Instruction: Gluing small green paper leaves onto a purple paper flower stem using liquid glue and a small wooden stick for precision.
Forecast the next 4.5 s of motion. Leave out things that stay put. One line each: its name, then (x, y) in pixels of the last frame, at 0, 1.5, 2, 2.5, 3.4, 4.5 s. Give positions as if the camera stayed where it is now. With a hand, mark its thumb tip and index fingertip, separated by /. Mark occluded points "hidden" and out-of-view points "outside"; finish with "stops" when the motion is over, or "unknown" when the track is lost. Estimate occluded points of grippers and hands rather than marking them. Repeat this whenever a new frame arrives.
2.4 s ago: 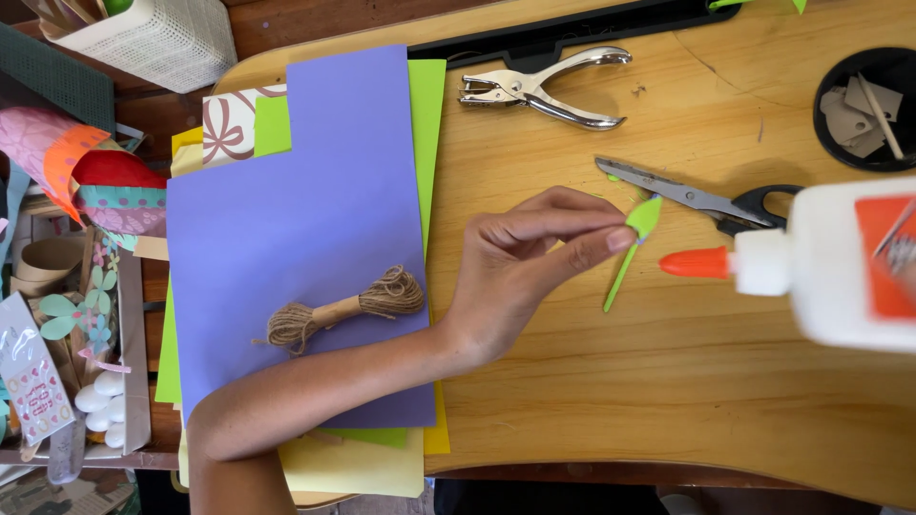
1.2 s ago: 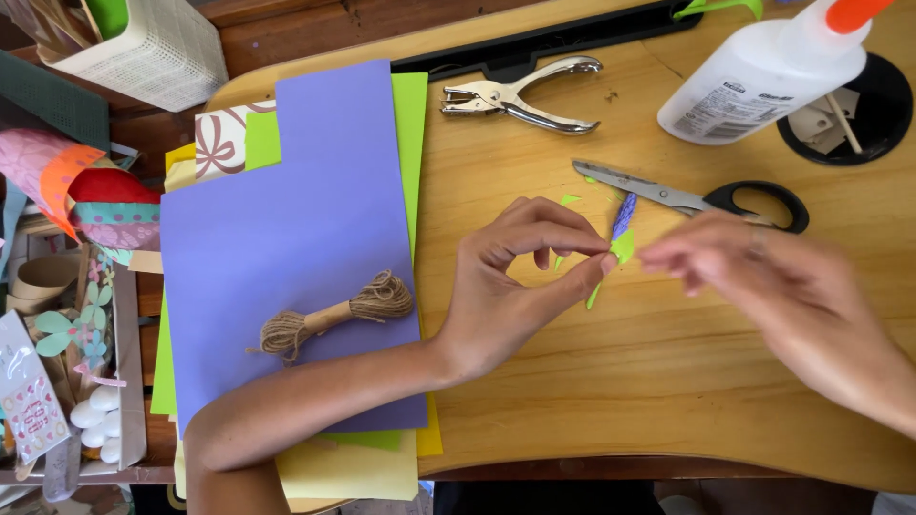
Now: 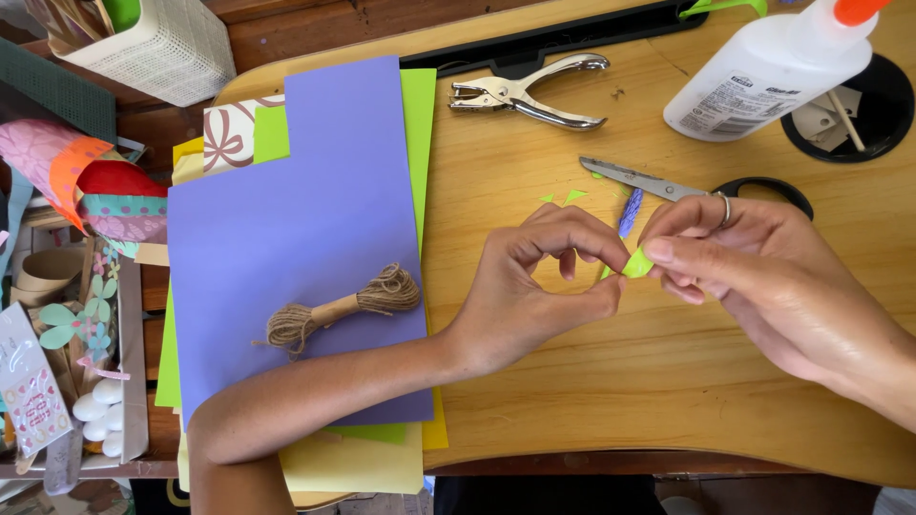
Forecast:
small green paper leaf: (638, 263) (630, 344) (615, 327) (597, 279) (582, 243) (652, 285)
right hand: (655, 250)/(650, 261) (660, 359)/(638, 347) (634, 331)/(627, 332) (608, 271)/(610, 283) (589, 230)/(606, 255) (661, 271)/(673, 289)

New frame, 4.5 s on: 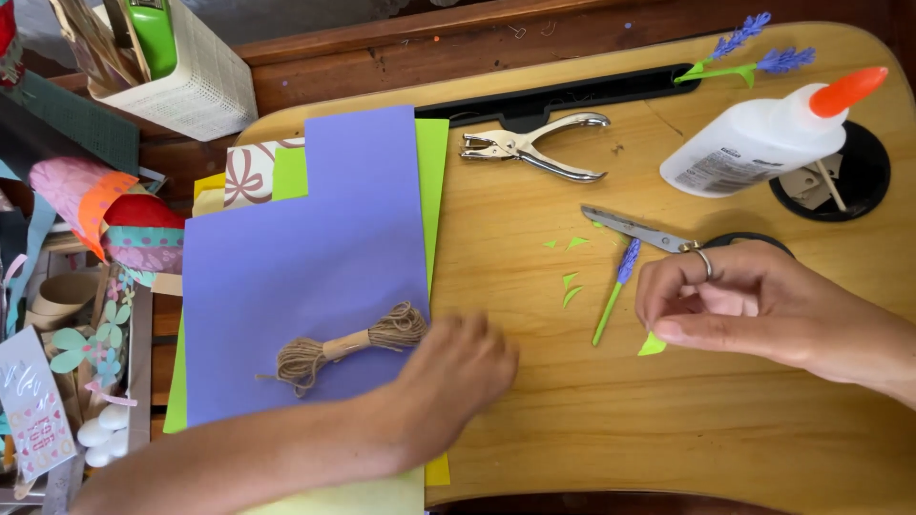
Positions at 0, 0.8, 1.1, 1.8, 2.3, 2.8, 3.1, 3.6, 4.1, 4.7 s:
small green paper leaf: (653, 343) (627, 334) (611, 368) (522, 318) (530, 296) (606, 353) (623, 365) (631, 353) (636, 359) (647, 332)
purple paper flower with green stem: (621, 280) (621, 280) (621, 280) (621, 280) (651, 283) (683, 372) (672, 379) (697, 362) (716, 378) (729, 351)
left hand: (473, 385)/(489, 365) (580, 351)/(603, 334) (595, 398)/(615, 368) (539, 351)/(539, 323) (550, 323)/(545, 299) (623, 369)/(636, 334) (633, 376)/(657, 343) (657, 371)/(671, 334) (657, 373)/(676, 341) (682, 386)/(690, 325)
right hand: (661, 332)/(672, 347) (635, 321)/(634, 338) (607, 356)/(615, 376) (615, 323)/(649, 313) (663, 304)/(667, 298) (668, 398)/(694, 353) (656, 402)/(681, 367) (657, 376)/(684, 344) (663, 376)/(688, 353) (673, 362)/(700, 346)

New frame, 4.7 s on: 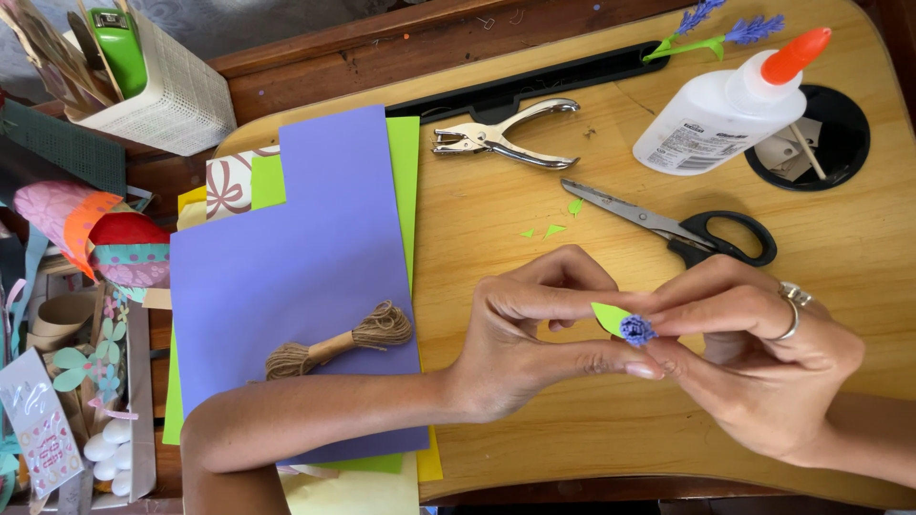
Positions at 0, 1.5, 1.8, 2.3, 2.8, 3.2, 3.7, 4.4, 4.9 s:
small green paper leaf: (610, 316) (619, 319) (597, 289) (599, 277) (602, 274) (602, 273) (600, 244) (598, 264) (651, 241)
purple paper flower with green stem: (637, 330) (658, 323) (627, 283) (623, 269) (628, 267) (628, 265) (620, 240) (617, 253) (631, 227)
left hand: (641, 369)/(646, 307) (631, 339)/(636, 312) (618, 312)/(616, 289) (610, 303)/(606, 293) (616, 301)/(612, 293) (614, 299)/(610, 296) (596, 277)/(611, 262) (603, 282)/(607, 267) (590, 277)/(612, 246)
right hand: (641, 345)/(666, 327) (645, 341)/(661, 327) (621, 338)/(633, 292) (625, 320)/(616, 305) (621, 320)/(617, 305) (621, 319)/(617, 307) (627, 300)/(622, 294) (625, 301)/(619, 288) (636, 293)/(614, 298)

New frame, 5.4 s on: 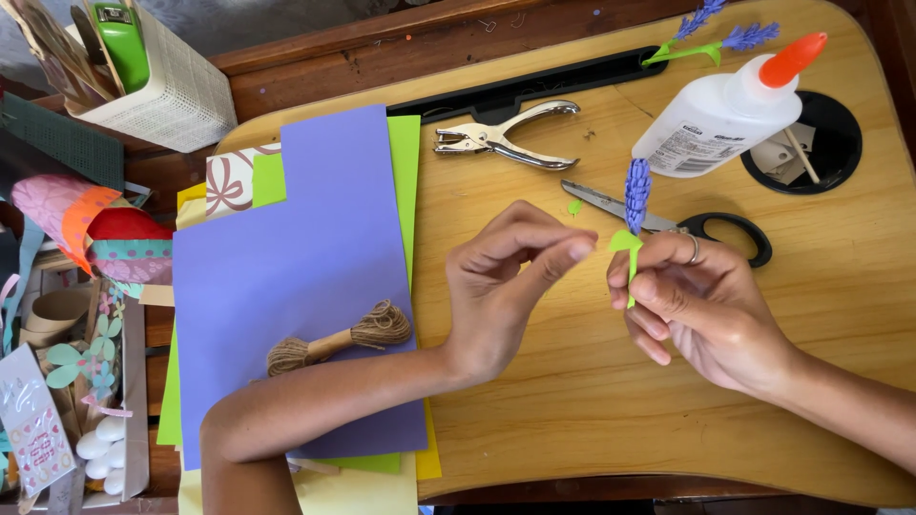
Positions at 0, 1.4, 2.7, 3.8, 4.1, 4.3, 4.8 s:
small green paper leaf: (623, 240) (593, 262) (635, 265) (648, 302) (649, 273) (648, 268) (593, 232)
purple paper flower with green stem: (635, 226) (609, 250) (616, 252) (628, 284) (629, 266) (642, 260) (615, 223)
left hand: (583, 252)/(586, 245) (599, 275)/(605, 264) (617, 305)/(632, 259) (610, 316)/(609, 311) (615, 299)/(612, 284) (615, 306)/(630, 269) (597, 258)/(603, 242)
right hand: (642, 292)/(635, 277) (617, 295)/(618, 286) (634, 307)/(619, 278) (624, 328)/(613, 340) (626, 310)/(593, 308) (636, 310)/(620, 315) (614, 290)/(581, 290)

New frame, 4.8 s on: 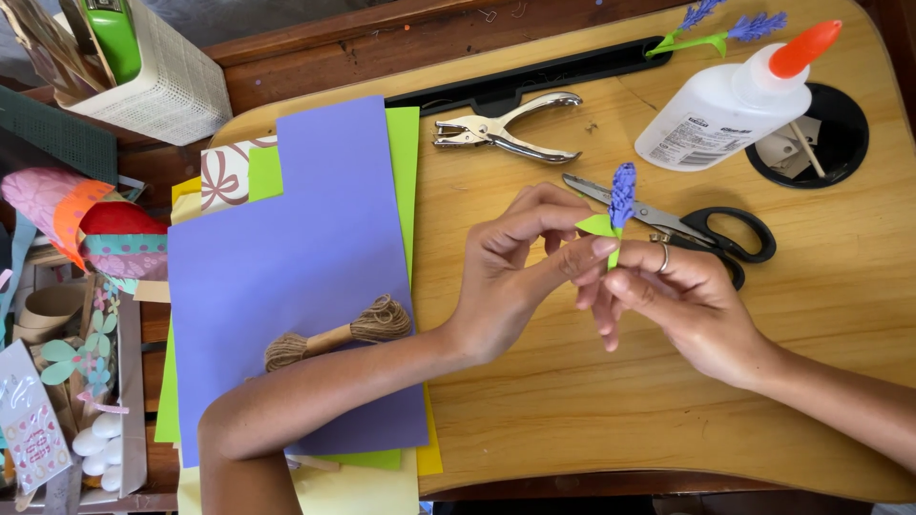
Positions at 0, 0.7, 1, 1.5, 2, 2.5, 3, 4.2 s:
small green paper leaf: (597, 225) (605, 250) (638, 286) (631, 277) (647, 273) (649, 273) (651, 274) (628, 289)
purple paper flower with green stem: (620, 216) (623, 232) (652, 261) (636, 264) (633, 266) (638, 270) (637, 266) (646, 265)
left hand: (602, 252)/(607, 235) (618, 264)/(624, 250) (635, 289)/(634, 267) (631, 284)/(614, 279) (630, 283)/(614, 278) (630, 289)/(616, 282) (626, 286)/(611, 283) (633, 301)/(636, 283)
right hand: (617, 284)/(584, 284) (689, 237)/(672, 204) (675, 269)/(667, 237) (655, 285)/(654, 278) (651, 303)/(664, 293) (664, 299)/(661, 275) (675, 319)/(647, 281) (708, 290)/(698, 262)

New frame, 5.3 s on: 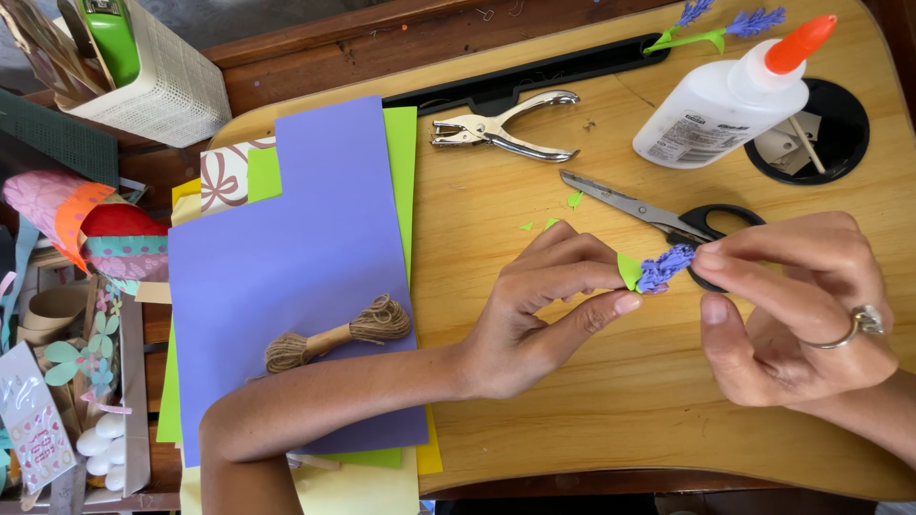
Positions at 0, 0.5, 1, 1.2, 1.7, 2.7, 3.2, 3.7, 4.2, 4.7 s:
small green paper leaf: (628, 270) (628, 268) (640, 273) (645, 269) (649, 279) (629, 269) (632, 262) (631, 261) (634, 288) (654, 294)
left hand: (632, 304)/(644, 292) (632, 303)/(641, 293) (633, 306)/(653, 294) (630, 303)/(663, 290) (633, 311)/(655, 299) (629, 303)/(638, 293) (628, 299)/(638, 295) (627, 298)/(645, 287) (630, 293)/(629, 273) (634, 299)/(623, 284)
right hand: (721, 291)/(718, 263) (728, 294)/(719, 271) (714, 303)/(700, 290) (724, 302)/(720, 279) (705, 296)/(717, 281) (698, 302)/(685, 296) (705, 301)/(675, 293) (705, 286)/(676, 279) (707, 261)/(705, 237) (681, 283)/(699, 258)

